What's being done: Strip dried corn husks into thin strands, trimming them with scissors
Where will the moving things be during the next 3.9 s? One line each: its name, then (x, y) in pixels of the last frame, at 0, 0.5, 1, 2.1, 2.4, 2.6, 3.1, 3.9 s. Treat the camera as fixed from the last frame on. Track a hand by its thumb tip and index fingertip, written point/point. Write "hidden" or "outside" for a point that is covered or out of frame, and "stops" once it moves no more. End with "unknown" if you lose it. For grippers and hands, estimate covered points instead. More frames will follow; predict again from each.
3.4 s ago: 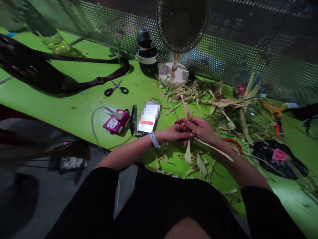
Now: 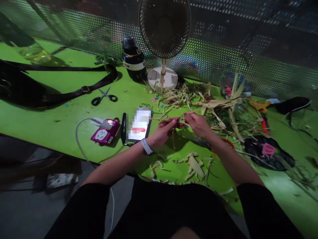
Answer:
dried corn husk strands: (178, 123) (171, 118) (177, 128) (170, 121) (176, 119) (179, 120) (181, 121) (176, 124)
left hand: (178, 120)/(180, 119) (170, 114)/(169, 112) (181, 132)/(182, 115) (173, 116)/(171, 114) (178, 122)/(178, 119) (180, 126)/(181, 121) (183, 126)/(180, 123) (174, 130)/(176, 131)
right hand: (183, 115)/(187, 124) (179, 122)/(182, 121) (177, 131)/(173, 124) (174, 137)/(168, 135) (184, 122)/(181, 120) (187, 117)/(183, 117) (185, 116)/(183, 118) (177, 129)/(178, 129)

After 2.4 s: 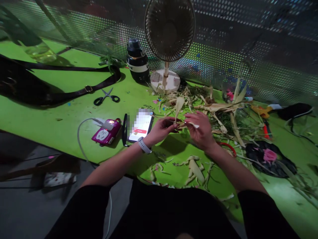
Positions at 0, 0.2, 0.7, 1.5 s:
left hand: (180, 125)/(180, 122) (182, 129)/(182, 124) (184, 129)/(182, 126) (176, 133)/(177, 134)
right hand: (186, 125)/(183, 123) (188, 120)/(185, 120) (187, 119)/(184, 121) (178, 131)/(179, 131)

